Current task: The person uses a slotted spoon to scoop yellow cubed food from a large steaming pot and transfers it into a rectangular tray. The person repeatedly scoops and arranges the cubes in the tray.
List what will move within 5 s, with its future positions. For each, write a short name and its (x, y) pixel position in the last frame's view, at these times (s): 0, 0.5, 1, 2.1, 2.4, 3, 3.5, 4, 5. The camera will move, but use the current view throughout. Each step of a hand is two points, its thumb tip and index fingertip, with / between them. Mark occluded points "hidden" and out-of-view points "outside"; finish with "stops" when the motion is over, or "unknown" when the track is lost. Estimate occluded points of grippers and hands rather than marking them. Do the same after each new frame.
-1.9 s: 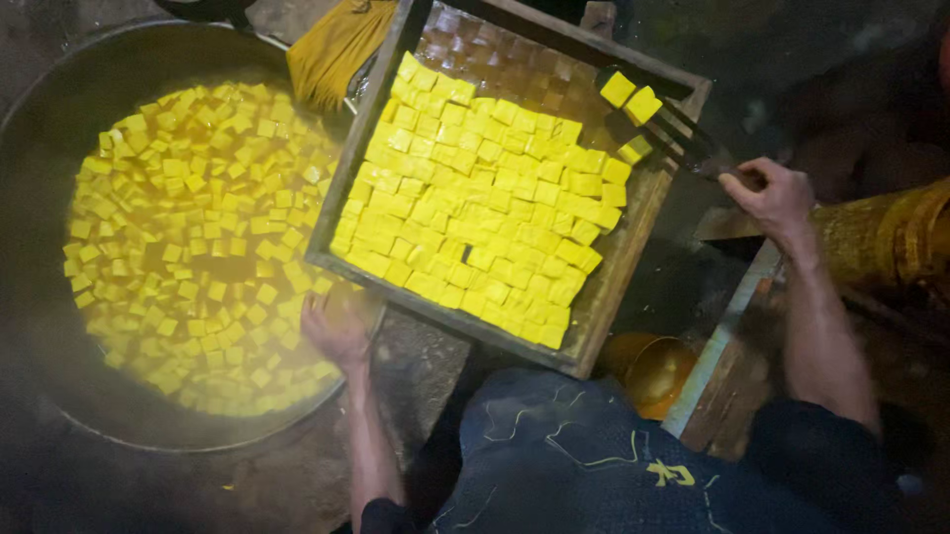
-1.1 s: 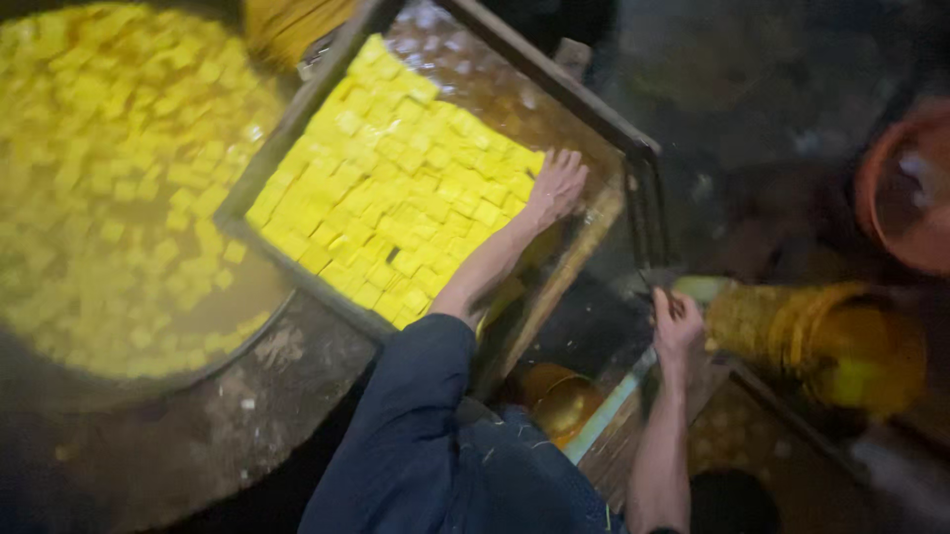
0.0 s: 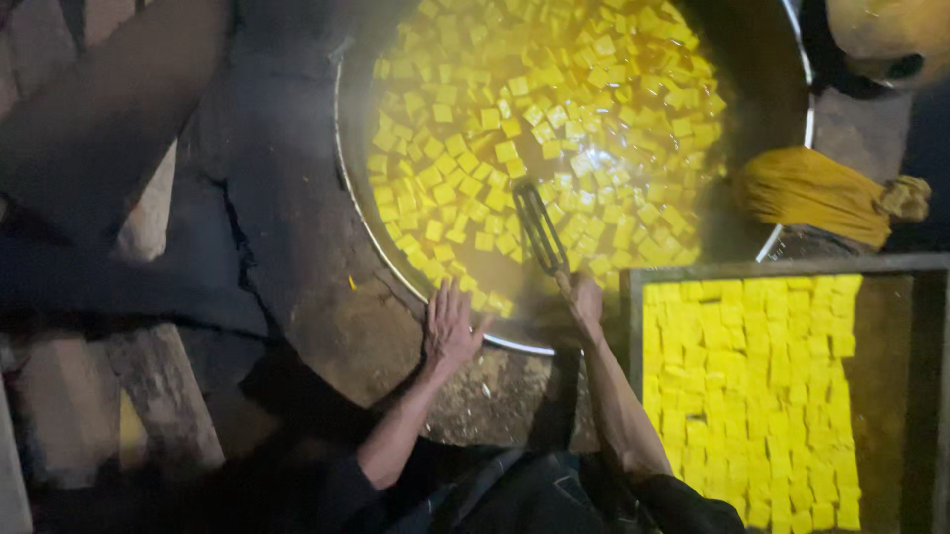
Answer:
black slotted spoon: (543, 237) (519, 173) (530, 177) (548, 226) (552, 181) (535, 166) (525, 189) (556, 196) (557, 120)
scoop of yellow tofu cubes: hidden hidden hidden (549, 218) (550, 157) (525, 146) (527, 174) (557, 193) (559, 102)
right hand: (549, 259)/(565, 268) (522, 204)/(529, 215) (535, 210)/(550, 216) (552, 260)/(555, 273) (551, 207)/(563, 214) (537, 195)/(552, 200) (533, 240)/(533, 249) (554, 228)/(562, 243) (556, 182)/(554, 188)

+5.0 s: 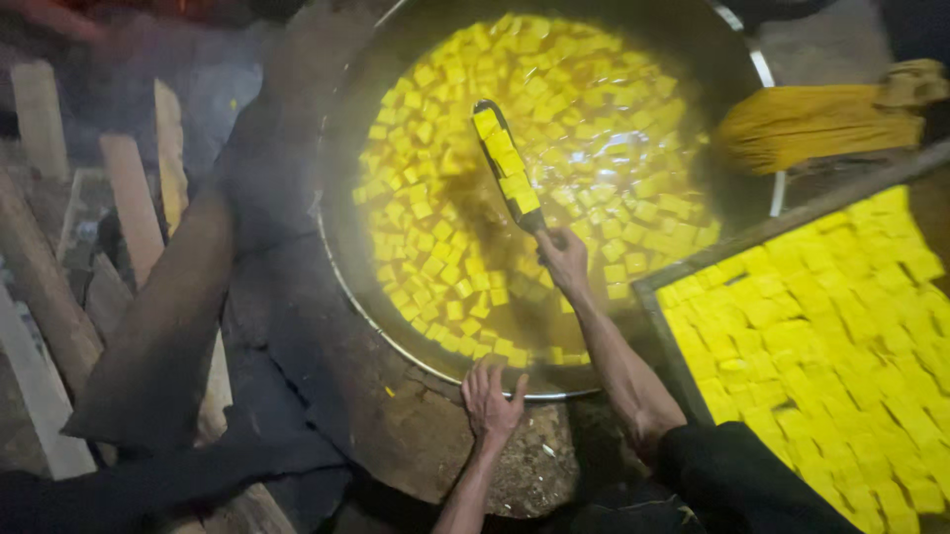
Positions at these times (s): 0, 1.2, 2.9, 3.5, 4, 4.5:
black slotted spoon: (512, 175) outside (697, 257) (535, 262) (485, 233) (491, 243)
scoop of yellow tofu cubes: (506, 160) outside hidden hidden hidden hidden
scoop of yellow tofu cubes: hidden hidden hidden hidden (463, 219) (483, 229)
left hand: (522, 378)/(498, 362) (755, 391)/(737, 351) (534, 354)/(510, 338) (546, 375)/(518, 354) (546, 380)/(524, 356) (547, 379)/(524, 362)
right hand: (535, 228)/(538, 232) outside (704, 330)/(690, 338) (540, 277)/(556, 292) (498, 250)/(519, 255) (515, 282)/(523, 295)

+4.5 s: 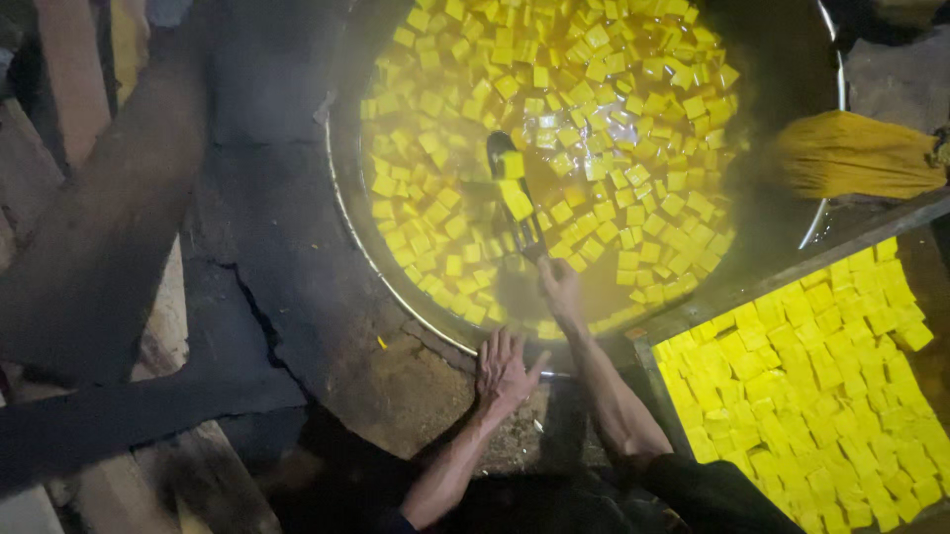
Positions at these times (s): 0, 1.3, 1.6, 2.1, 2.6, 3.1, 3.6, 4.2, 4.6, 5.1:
black slotted spoon: (518, 205) (922, 331) outside outside (933, 347) (754, 252) (533, 226) (546, 184) (524, 130) (529, 228)
scoop of yellow tofu cubes: (514, 187) (941, 296) outside (944, 305) hidden hidden hidden hidden hidden hidden
scoop of yellow tofu cubes: hidden hidden hidden hidden hidden hidden hidden hidden (506, 94) (524, 211)
left hand: (546, 357)/(522, 335) (703, 403)/(699, 364) (707, 401)/(698, 360) (713, 400)/(705, 362) (712, 400)/(702, 361) (583, 353)/(564, 324) (539, 350)/(508, 319) (543, 359)/(516, 329) stops
right hand: (537, 253)/(538, 268) (927, 403)/(920, 398) outside outside (940, 410)/(923, 415) (746, 338)/(729, 341) (542, 255)/(545, 269) (556, 220)/(571, 235) (532, 160)/(546, 172) (553, 278)/(555, 287)

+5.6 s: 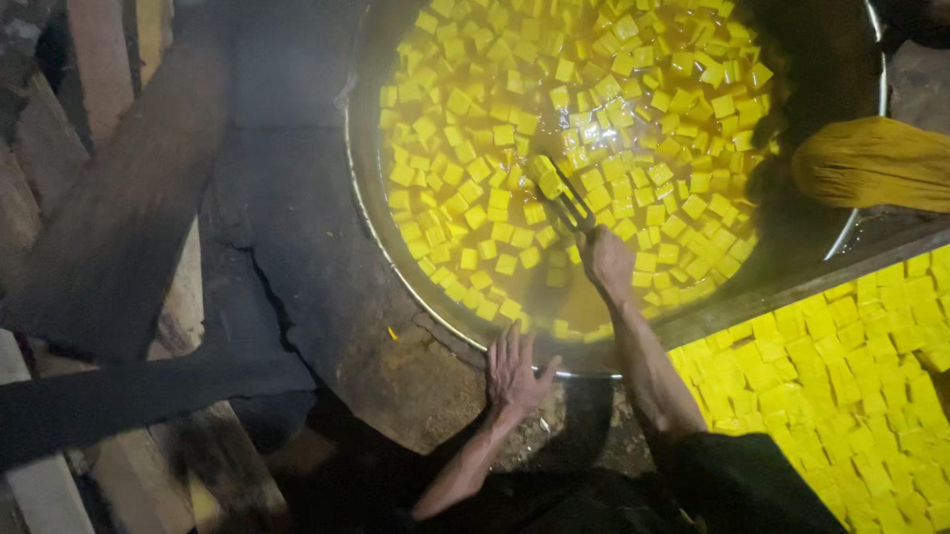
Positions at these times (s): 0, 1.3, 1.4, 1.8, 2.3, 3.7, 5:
black slotted spoon: (566, 200) outside outside outside outside (554, 186) (657, 117)
scoop of yellow tofu cubes: (548, 178) outside outside outside outside hidden hidden
scoop of yellow tofu cubes: hidden hidden hidden hidden hidden (536, 144) (678, 85)
left hand: (557, 360)/(531, 324) (657, 358)/(648, 332) (697, 370)/(696, 345) (923, 415)/(945, 389) outside (547, 351)/(521, 320) (539, 347)/(517, 321)
right hand: (574, 233)/(592, 239) outside outside outside outside (556, 222)/(572, 223) (627, 188)/(627, 191)

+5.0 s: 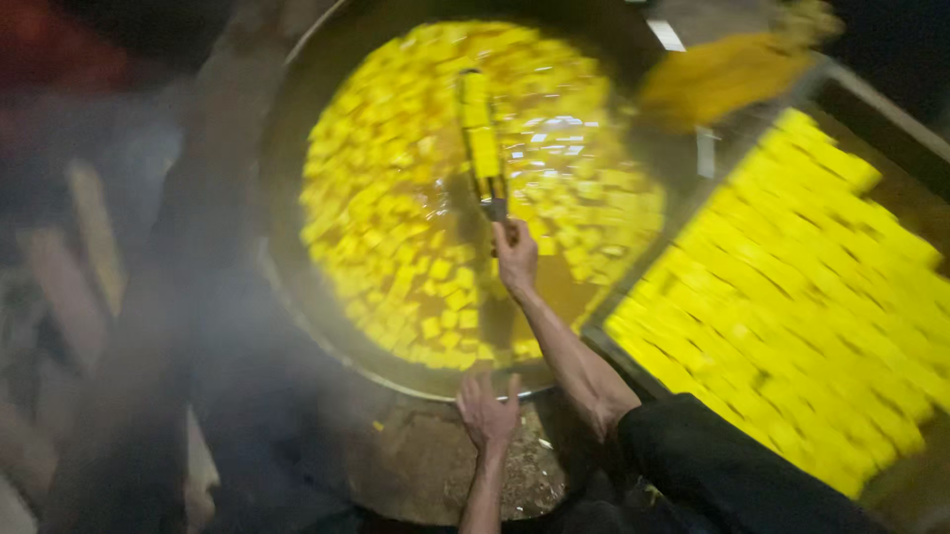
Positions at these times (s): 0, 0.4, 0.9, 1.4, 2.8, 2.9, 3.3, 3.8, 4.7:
black slotted spoon: (484, 156) (713, 162) outside outside outside outside outside (667, 257) (439, 232)
scoop of yellow tofu cubes: (479, 128) (716, 135) outside (947, 244) (945, 231) (945, 231) (945, 231) hidden hidden
left hand: (513, 380)/(485, 367) (609, 360)/(583, 332) (705, 358)/(672, 321) (717, 354)/(687, 321) (814, 241)/(798, 193) (790, 228)/(758, 207) (825, 196)/(790, 161) (481, 355)/(456, 352) (490, 375)/(467, 365)
right hand: (494, 218)/(501, 218) (751, 249)/(749, 248) outside outside outside outside outside (700, 322)/(693, 336) (449, 256)/(456, 264)

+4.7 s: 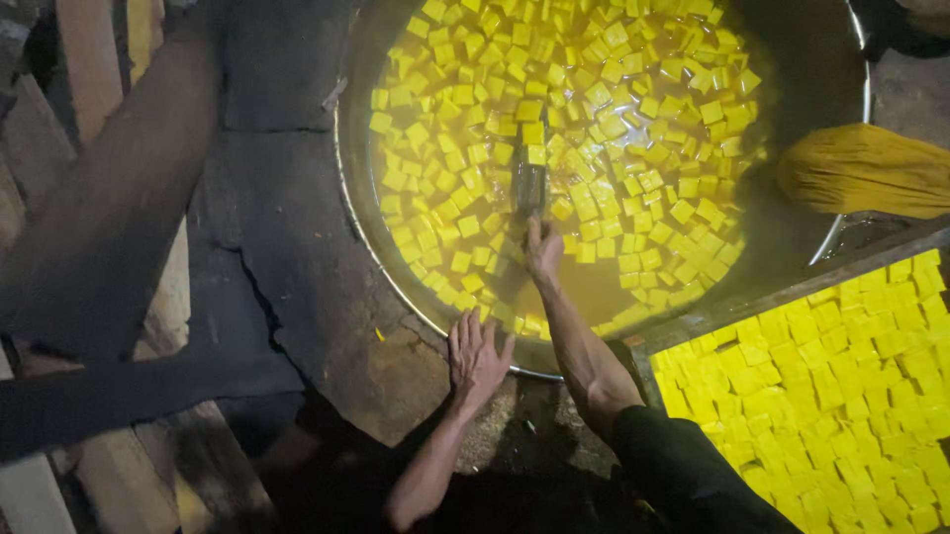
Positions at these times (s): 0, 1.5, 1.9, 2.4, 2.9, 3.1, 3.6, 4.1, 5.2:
black slotted spoon: (530, 175) (814, 319) outside outside outside outside outside outside (565, 291)
scoop of yellow tofu cubes: (531, 133) (793, 277) outside outside outside outside outside outside hidden
left hand: (510, 339)/(490, 318) (542, 332)/(522, 310) (720, 430)/(728, 390) (841, 466)/(855, 444) outside outside outside (719, 417)/(730, 400) (525, 357)/(502, 329)
right hand: (529, 205)/(528, 216) (813, 407)/(806, 399) outside outside outside outside outside outside (582, 330)/(594, 344)

